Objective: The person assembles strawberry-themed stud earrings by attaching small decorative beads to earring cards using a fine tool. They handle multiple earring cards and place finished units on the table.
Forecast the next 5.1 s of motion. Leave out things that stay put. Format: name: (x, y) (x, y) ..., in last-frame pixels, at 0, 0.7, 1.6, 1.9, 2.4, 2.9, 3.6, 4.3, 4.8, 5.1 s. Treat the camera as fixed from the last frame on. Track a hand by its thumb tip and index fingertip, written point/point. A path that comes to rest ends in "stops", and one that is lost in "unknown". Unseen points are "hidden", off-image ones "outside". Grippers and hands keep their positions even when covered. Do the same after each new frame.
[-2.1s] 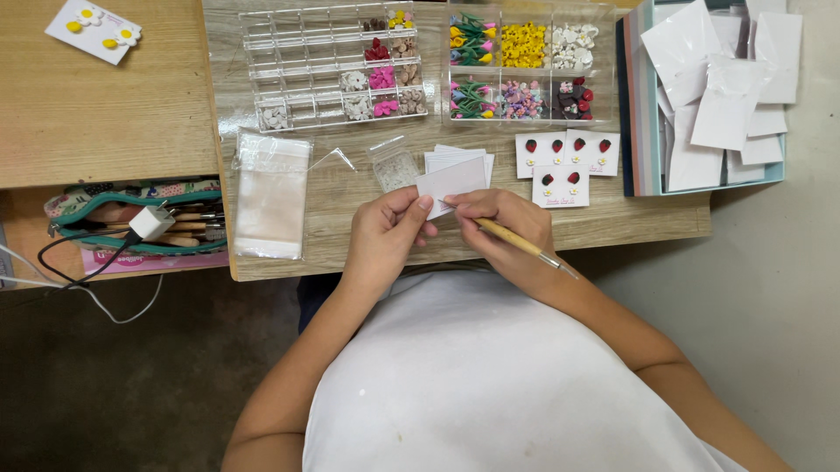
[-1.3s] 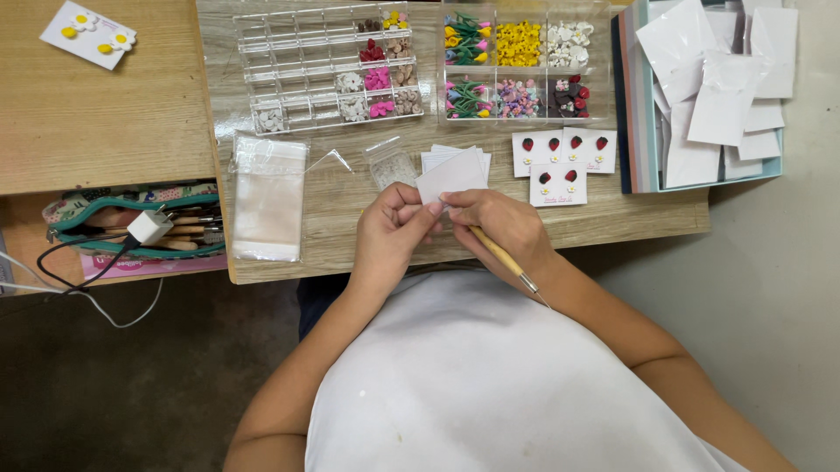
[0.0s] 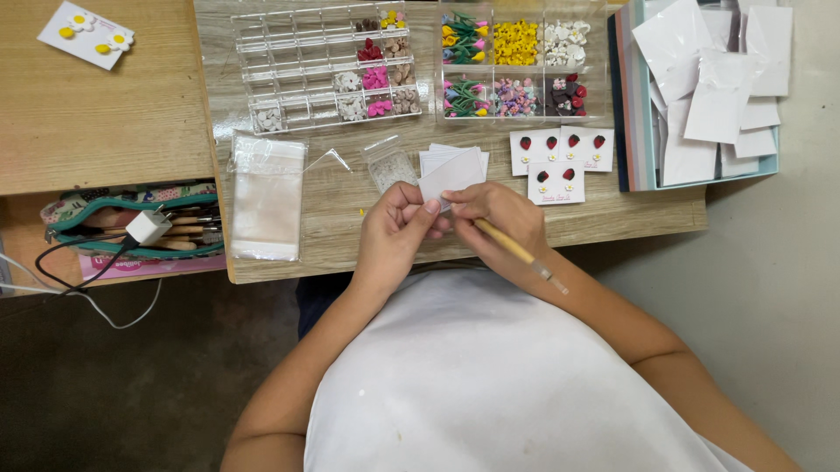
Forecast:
white earring display card: (450, 176) (445, 177) (432, 185) (431, 186) (432, 187) (431, 190) (431, 193) (434, 194) (430, 184) (401, 177)
wooden-handled piercing tool: (507, 244) (554, 217) (534, 225) (532, 221) (535, 218) (505, 241) (501, 243) (499, 245) (519, 230) (480, 176)
left hand: (434, 203)/(433, 205) (422, 192)/(421, 193) (446, 201)/(435, 209) (446, 200)/(435, 209) (446, 199)/(436, 208) (443, 198)/(435, 207) (442, 199)/(435, 209) (439, 204)/(433, 215) (444, 197)/(432, 210) (416, 187)/(407, 199)
right hand: (451, 207)/(454, 214) (483, 185)/(497, 195) (462, 198)/(481, 203) (464, 194)/(481, 203) (465, 194)/(479, 200) (457, 198)/(460, 213) (457, 199)/(459, 211) (455, 202)/(460, 213) (461, 197)/(461, 201) (469, 187)/(492, 196)

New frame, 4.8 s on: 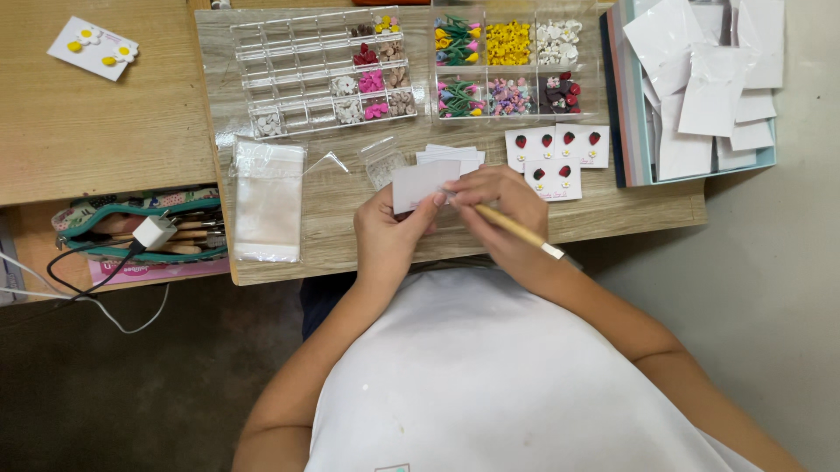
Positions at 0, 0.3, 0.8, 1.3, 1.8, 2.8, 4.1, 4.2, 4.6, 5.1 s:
white earring display card: (425, 185) (398, 179) (422, 192) (433, 194) (402, 184) (366, 173) (506, 114) stops
wooden-handled piercing tool: (512, 227) (474, 176) (447, 200) (420, 224) (420, 224) (442, 190) (441, 143) stops
left hand: (439, 197)/(429, 210) (412, 188)/(403, 200) (437, 194)/(427, 202) (449, 197)/(441, 200) (414, 186)/(411, 193) (374, 174)/(367, 181) (509, 120)/(501, 125) stops
right hand: (454, 197)/(455, 200) (464, 187)/(487, 196) (450, 196)/(455, 193) (463, 195)/(470, 201) (434, 223)/(458, 222) (453, 213)/(469, 213) (584, 95)/(584, 92) (583, 95)/(583, 95) stops

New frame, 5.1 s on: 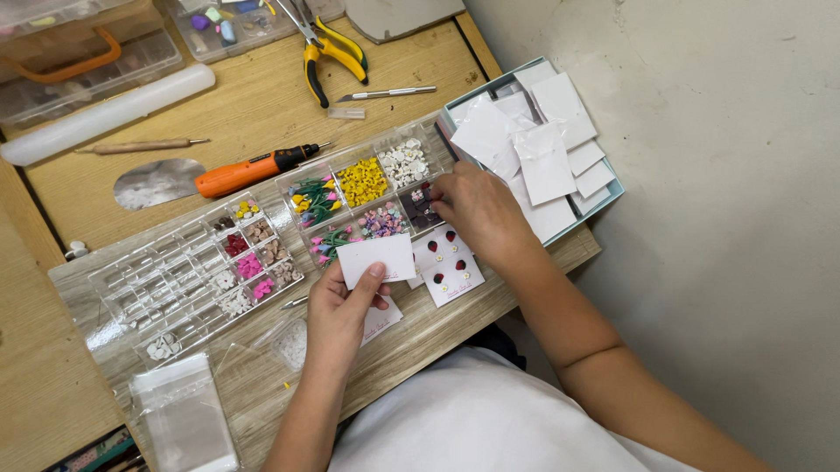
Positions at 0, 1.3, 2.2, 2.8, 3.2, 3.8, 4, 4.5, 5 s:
white earring display card: (377, 261) (373, 253) (342, 305) (339, 326) (339, 330) (343, 343) (344, 342) (346, 334) (331, 351)
strawberry stud earring: hidden hidden hidden (351, 339) (332, 344) (326, 349) (333, 346) (327, 335) (310, 351)
left hand: (382, 265)/(380, 266) (379, 258)/(377, 260) (340, 317)/(331, 303) (315, 343)/(319, 319) (324, 354)/(316, 317) (334, 356)/(327, 319) (335, 358)/(327, 319) (327, 356)/(317, 321) (337, 356)/(311, 334)
right hand: (439, 205)/(440, 203) (443, 196)/(439, 195) (397, 270)/(392, 270) (356, 343)/(352, 326) (339, 343)/(336, 332) (334, 343)/(323, 342) (335, 343)/(334, 335) (393, 316)/(384, 306) (378, 343)/(359, 301)

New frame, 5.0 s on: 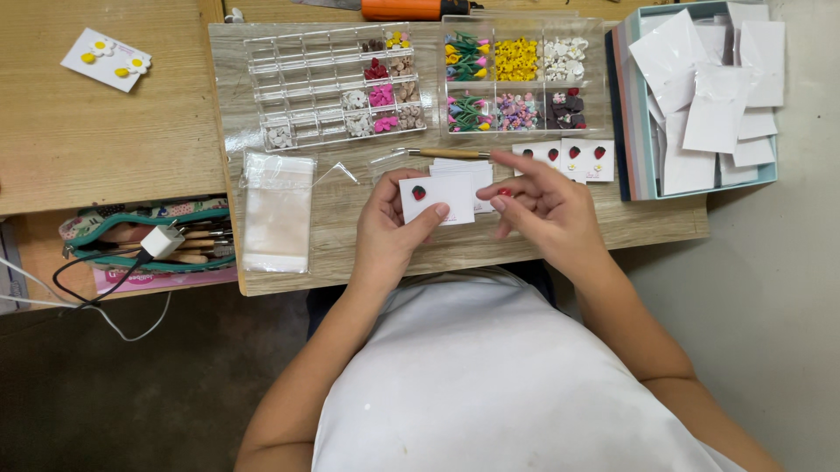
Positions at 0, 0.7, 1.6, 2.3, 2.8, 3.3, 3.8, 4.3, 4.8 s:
white earring display card: (437, 201) (432, 203) (440, 207) (440, 212) (408, 212) (337, 216) (344, 219) stops
strawberry stud earring: (419, 193) (416, 196) (424, 202) (424, 205) (389, 209) (317, 214) (326, 219) stops
strawberry stud earring: (504, 193) (497, 196) (462, 209) (455, 204) (420, 201) (348, 200) (357, 207) stops
left hand: (444, 206)/(423, 179) (442, 207)/(435, 180) (446, 213)/(444, 190) (446, 218)/(444, 194) (419, 205)/(413, 193) (345, 204)/(339, 191) (355, 209)/(352, 200) stops
right hand: (495, 204)/(494, 156) (487, 202)/(485, 185) (465, 212)/(468, 199) (473, 203)/(475, 183) (457, 195)/(456, 179) (409, 187)/(407, 184) (394, 196)/(401, 195) stops

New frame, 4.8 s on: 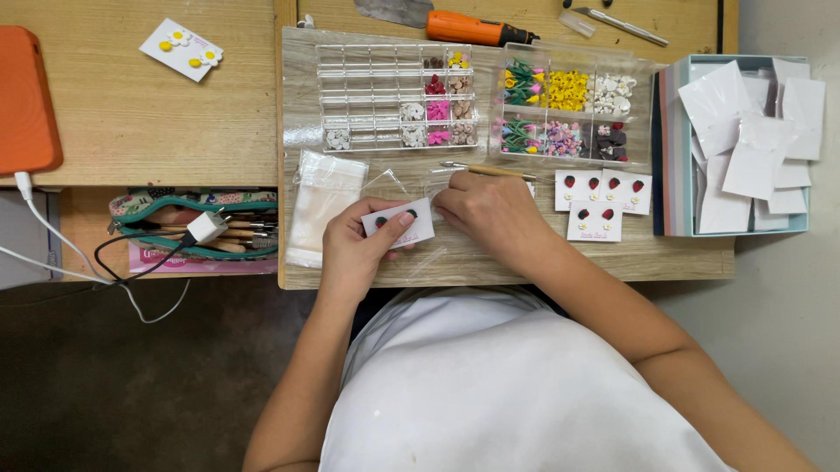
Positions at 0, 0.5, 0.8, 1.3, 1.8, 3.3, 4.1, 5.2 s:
white earring display card: (398, 224) (400, 228) (425, 237) (433, 237) (438, 237) (459, 263) (448, 259) (430, 244)
strawberry stud earring: (381, 222) (385, 225) (408, 233) (416, 232) (421, 233) hidden (428, 251) (416, 233)
strawberry stud earring: (411, 214) (415, 219) (439, 230) (448, 230) (452, 231) (472, 267) (460, 255) (444, 243)
left hand: (411, 217)/(407, 204) (417, 223)/(413, 209) (442, 231)/(439, 217) (449, 233)/(445, 219) (454, 231)/(450, 217) (474, 268)/(466, 258) (455, 256)/(441, 246) (413, 236)/(425, 230)
right hand: (442, 204)/(451, 211) (445, 202)/(451, 201) (452, 201)/(454, 200) (453, 199)/(453, 197) (463, 196)/(462, 195) (480, 251)/(473, 252) (464, 244)/(455, 245) (444, 196)/(449, 196)

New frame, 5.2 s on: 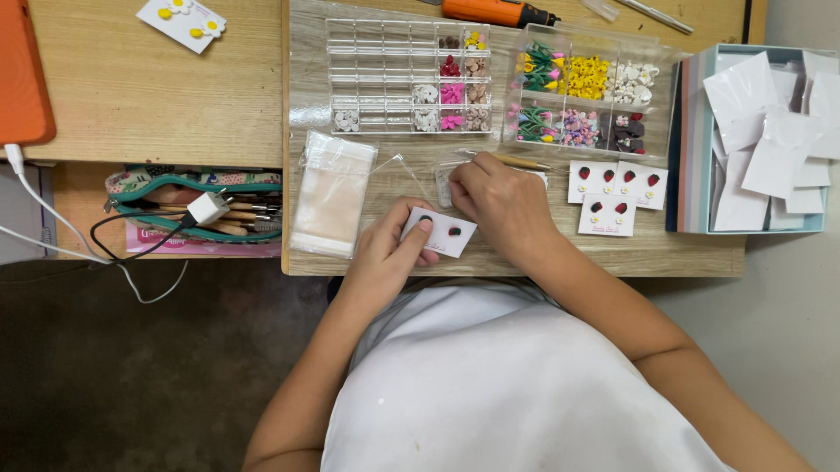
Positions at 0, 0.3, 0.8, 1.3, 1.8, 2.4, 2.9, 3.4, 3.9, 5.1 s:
white earring display card: (440, 232) (443, 228) (459, 235) (470, 242) (483, 242) (513, 269) (514, 272) (509, 273) (506, 272) (548, 171)
strawberry stud earring: (425, 220) (424, 215) (443, 219) (456, 226) (466, 229) hidden hidden hidden hidden (526, 164)
strawberry stud earring: (454, 231) (456, 228) (473, 237) (483, 246) (496, 250) (522, 275) (524, 279) (517, 284) (513, 282) (562, 170)
left hand: (422, 223)/(434, 217) (424, 214)/(440, 211) (441, 220)/(452, 216) (458, 226)/(468, 221) (471, 230)/(483, 223) (491, 254)/(492, 243) (496, 256)/(497, 247) (489, 255)/(488, 244) (489, 253)/(485, 242) (547, 179)/(542, 157)
right hand: (455, 182)/(460, 183) (456, 191)/(461, 191) (469, 202)/(475, 203) (481, 209)/(489, 208) (488, 211)/(497, 211) (511, 237)/(505, 234) (511, 239)/(506, 239) (508, 249)/(503, 246) (500, 249)/(498, 246) (617, 152)/(606, 137)

